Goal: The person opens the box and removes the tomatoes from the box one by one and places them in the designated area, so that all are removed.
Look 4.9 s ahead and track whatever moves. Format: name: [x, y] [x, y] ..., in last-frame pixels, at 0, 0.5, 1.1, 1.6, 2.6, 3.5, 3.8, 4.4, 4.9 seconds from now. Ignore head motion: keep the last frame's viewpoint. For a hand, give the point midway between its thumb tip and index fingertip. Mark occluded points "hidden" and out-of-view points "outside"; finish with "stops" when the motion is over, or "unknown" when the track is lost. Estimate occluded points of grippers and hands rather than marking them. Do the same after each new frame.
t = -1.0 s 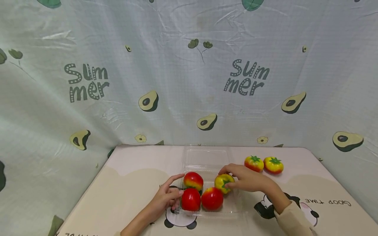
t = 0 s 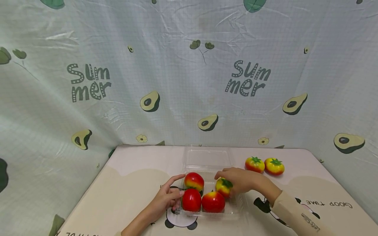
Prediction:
red and yellow tomato: [224, 187] [223, 188] [223, 186] [226, 182] [232, 176] [241, 167] [244, 164] [250, 162] [252, 161]
right hand: [220, 190] [219, 190] [219, 190] [220, 184] [225, 178] [235, 169] [239, 166] [244, 163] [245, 162]

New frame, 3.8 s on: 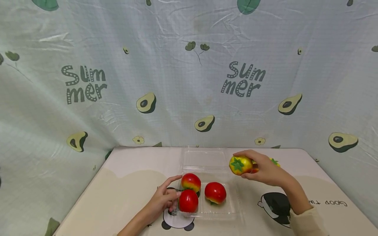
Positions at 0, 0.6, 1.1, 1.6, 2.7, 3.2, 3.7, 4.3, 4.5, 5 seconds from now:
red and yellow tomato: [240, 165] [245, 162] [247, 161] [248, 162] [249, 161] [249, 161] [249, 161] [254, 159] [257, 158] [264, 156]
right hand: [235, 167] [240, 163] [241, 162] [242, 162] [243, 161] [242, 161] [243, 161] [249, 159] [251, 157] [259, 154]

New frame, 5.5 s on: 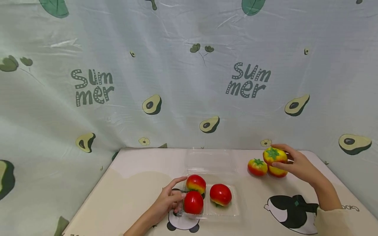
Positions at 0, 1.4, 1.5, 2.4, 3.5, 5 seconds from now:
red and yellow tomato: [275, 157] [289, 155] [289, 155] [297, 158] [299, 164] [292, 165]
right hand: [267, 154] [283, 152] [284, 152] [293, 155] [299, 160] [294, 162]

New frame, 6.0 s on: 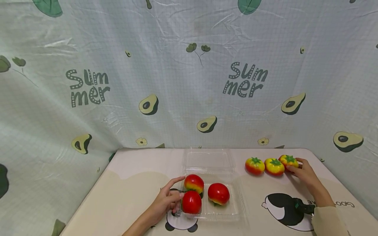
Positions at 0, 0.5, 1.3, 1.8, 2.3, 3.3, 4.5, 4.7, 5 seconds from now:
right hand: [291, 161] [291, 161] [293, 156] [290, 149] [283, 142] [273, 144] [263, 142] [261, 143] [258, 145]

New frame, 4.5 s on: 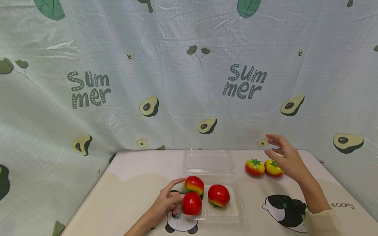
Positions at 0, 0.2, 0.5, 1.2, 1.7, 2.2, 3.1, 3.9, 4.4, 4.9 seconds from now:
red and yellow tomato: [219, 195] [219, 195] [219, 195] [219, 195] [219, 195] [219, 195] [219, 195] [218, 200] [217, 203] [216, 195]
right hand: [263, 143] [261, 144] [258, 145] [250, 148] [238, 152] [219, 155] [212, 193] [213, 201] [213, 204] [211, 199]

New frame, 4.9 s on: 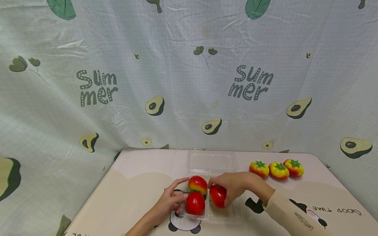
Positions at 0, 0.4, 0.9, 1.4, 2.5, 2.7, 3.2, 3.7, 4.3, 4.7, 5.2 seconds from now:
red and yellow tomato: [219, 196] [221, 188] [227, 180] [236, 180] [251, 177] [253, 177] [255, 177] stops
right hand: [215, 199] [217, 191] [223, 182] [233, 180] [248, 176] [249, 175] [251, 176] [253, 178] stops

